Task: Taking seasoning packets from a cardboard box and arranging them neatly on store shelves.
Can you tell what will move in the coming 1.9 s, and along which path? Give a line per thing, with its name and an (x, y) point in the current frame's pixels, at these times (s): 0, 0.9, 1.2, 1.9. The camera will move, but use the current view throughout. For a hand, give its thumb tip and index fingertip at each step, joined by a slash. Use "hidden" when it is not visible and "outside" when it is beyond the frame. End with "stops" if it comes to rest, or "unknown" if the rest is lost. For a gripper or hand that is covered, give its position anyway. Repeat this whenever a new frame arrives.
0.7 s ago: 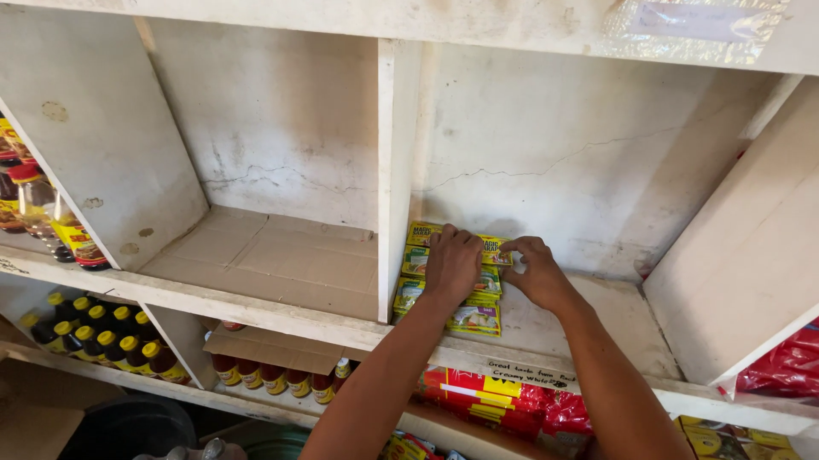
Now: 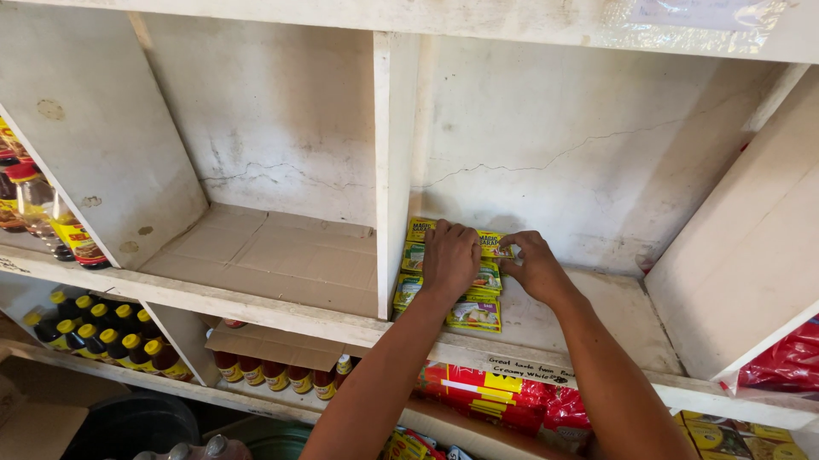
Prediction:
left hand: (477, 245)/(474, 245) (474, 249)/(476, 246) (522, 366)/(525, 354) outside
right hand: (501, 266)/(503, 245) (509, 267)/(516, 252) (528, 396)/(526, 383) outside

